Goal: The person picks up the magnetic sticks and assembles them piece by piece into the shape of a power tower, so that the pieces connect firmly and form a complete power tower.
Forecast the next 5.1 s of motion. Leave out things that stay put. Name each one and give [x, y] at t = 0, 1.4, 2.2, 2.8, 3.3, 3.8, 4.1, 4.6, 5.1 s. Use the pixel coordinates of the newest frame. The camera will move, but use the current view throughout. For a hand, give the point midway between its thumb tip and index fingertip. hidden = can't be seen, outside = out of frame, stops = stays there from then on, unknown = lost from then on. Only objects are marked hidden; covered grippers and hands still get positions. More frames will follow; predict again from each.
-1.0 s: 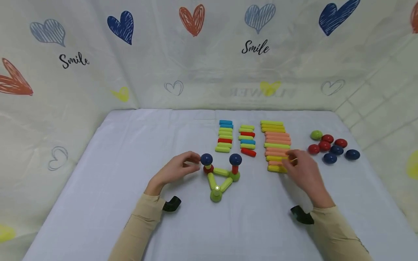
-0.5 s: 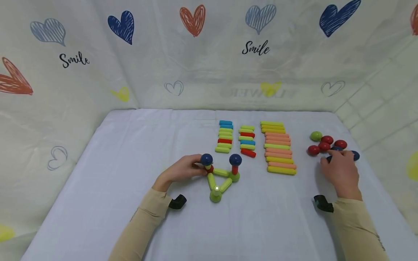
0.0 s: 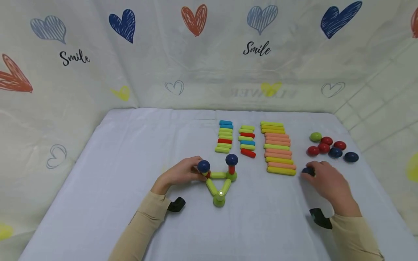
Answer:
dark blue magnetic ball: [308, 172] [223, 190] [229, 183] [231, 186] stops
short red magnetic stick: [248, 153] [248, 153] [247, 152] [245, 157] [234, 166] [229, 170] stops
left hand: [213, 176] [211, 178] [204, 185] [214, 161] [223, 159] [226, 160] [226, 158] [230, 163] [231, 168]
right hand: [309, 174] [230, 205] [256, 161] [253, 161] [239, 167] [234, 171] [234, 170] [238, 175] [236, 187]

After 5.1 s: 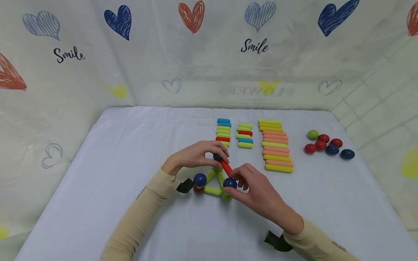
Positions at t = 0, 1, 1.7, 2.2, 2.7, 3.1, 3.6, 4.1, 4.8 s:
magnetic stick and ball tower: [216, 180] [216, 179] [220, 181] [221, 181] [222, 181] [222, 181] [222, 181] [222, 180] [224, 175]
dark blue magnetic ball: [230, 185] [234, 180] [230, 157] [229, 157] [230, 157] [232, 159] [232, 159] [231, 159] [211, 159]
short red magnetic stick: [227, 168] [224, 167] [216, 164] [218, 165] [218, 165] [218, 165] [218, 165] [218, 166] [215, 172]
short lime green magnetic stick: [245, 145] [245, 145] [244, 145] [244, 153] [241, 171] [235, 174] [233, 174] [232, 173] [226, 162]
left hand: [229, 166] [221, 164] [209, 177] [225, 156] [230, 155] [232, 156] [229, 158] [233, 165] [218, 169]
right hand: [234, 185] [233, 196] [254, 153] [255, 156] [247, 174] [242, 177] [242, 179] [234, 206] [245, 184]

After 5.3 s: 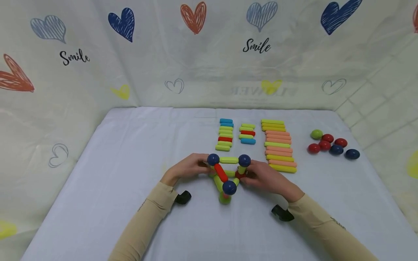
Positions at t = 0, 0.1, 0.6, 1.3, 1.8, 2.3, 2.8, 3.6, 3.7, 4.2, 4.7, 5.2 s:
dark blue magnetic ball: [213, 159] [213, 159] [210, 170] [209, 173] [209, 173] [209, 173] [209, 174] [211, 180] [215, 180] [223, 182] stops
short red magnetic stick: [221, 173] [221, 173] [222, 180] [223, 182] [223, 182] [223, 182] [223, 182] [227, 176] [230, 174] [234, 171] stops
short lime green magnetic stick: [229, 159] [228, 159] [224, 164] [223, 166] [223, 166] [223, 166] [223, 166] [215, 165] [216, 165] stops
short light blue magnetic stick: [248, 141] [248, 141] [248, 141] [247, 150] [250, 169] [240, 174] [237, 174] [230, 161] [230, 159] stops
long yellow magnetic stick: [283, 168] [283, 168] [283, 168] [283, 168] [283, 168] [283, 168] [283, 168] [283, 168] [283, 168] [279, 167] [272, 172] [236, 183]
left hand: [220, 172] [220, 172] [214, 178] [232, 157] [223, 157] [212, 172] [213, 174] [213, 178] [214, 179] [215, 151] [218, 155] [218, 156]
right hand: [246, 180] [246, 179] [253, 160] [256, 154] [255, 171] [246, 174] [244, 175] [246, 190] [248, 186] [284, 171] [281, 178] [240, 184]

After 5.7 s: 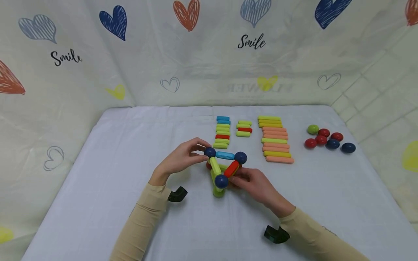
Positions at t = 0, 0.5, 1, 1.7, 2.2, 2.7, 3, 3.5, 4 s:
dark blue magnetic ball: [221, 181] [222, 182] [239, 164] [241, 158] [237, 158] [237, 159] [237, 159] [237, 159] [231, 149]
short red magnetic stick: [231, 169] [232, 169] [228, 152] [227, 151] [221, 158] [221, 159] [221, 159] [221, 159] [217, 155]
short lime green magnetic stick: [215, 166] [215, 166] [223, 165] [228, 164] [230, 171] [230, 172] [230, 172] [230, 172] [231, 163]
short light blue magnetic stick: [225, 155] [225, 155] [214, 153] [214, 157] [214, 171] [214, 172] [214, 172] [214, 172] [217, 170]
long yellow magnetic stick: [232, 174] [232, 177] [226, 158] [224, 157] [221, 167] [221, 167] [221, 167] [221, 167] [219, 164]
long peach magnetic stick: [280, 159] [280, 159] [280, 159] [272, 160] [274, 164] [234, 182] [232, 179] [231, 179] hidden
left hand: [214, 154] [215, 155] [209, 166] [217, 143] [212, 159] [212, 161] unknown
right hand: [235, 178] [231, 201] [246, 184] [286, 165] [285, 167] [239, 181] [235, 178] [233, 187] [235, 196]

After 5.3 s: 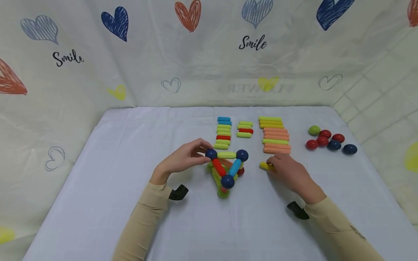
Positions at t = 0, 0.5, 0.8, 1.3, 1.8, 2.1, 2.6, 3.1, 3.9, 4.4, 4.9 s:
long yellow magnetic stick: [266, 166] [238, 175] [237, 174] [237, 174] [237, 173] [238, 171] [232, 173] [232, 173] [230, 175] stops
left hand: [217, 155] [216, 155] [216, 155] [216, 155] [216, 155] [217, 155] [217, 150] [217, 149] [232, 189] [220, 189] [219, 183]
right hand: [273, 171] [243, 174] [242, 172] [237, 176] [242, 175] [237, 193] [243, 182] [243, 163] [245, 172] stops

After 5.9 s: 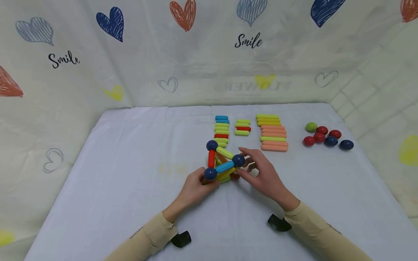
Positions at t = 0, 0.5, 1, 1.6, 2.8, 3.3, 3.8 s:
dark blue magnetic ball: [212, 146] [212, 146] [213, 145] [214, 145] [211, 146] [205, 172] [205, 172]
short red magnetic stick: [212, 159] [210, 159] [211, 158] [212, 158] [218, 157] [221, 171] [221, 171]
short lime green magnetic stick: [225, 153] [224, 153] [225, 153] [226, 153] [225, 146] [212, 159] [212, 159]
short light blue magnetic stick: [225, 167] [223, 167] [224, 167] [225, 167] [233, 157] [228, 159] [228, 159]
long yellow magnetic stick: hidden hidden hidden hidden [216, 166] [220, 179] [220, 179]
long yellow magnetic stick: [225, 174] [224, 174] [224, 174] [225, 174] [234, 164] hidden hidden
left hand: [222, 182] [222, 181] [221, 181] [221, 181] [217, 145] [210, 158] [225, 145]
right hand: [243, 163] [244, 163] [245, 163] [244, 172] [247, 164] [255, 138] [247, 138]

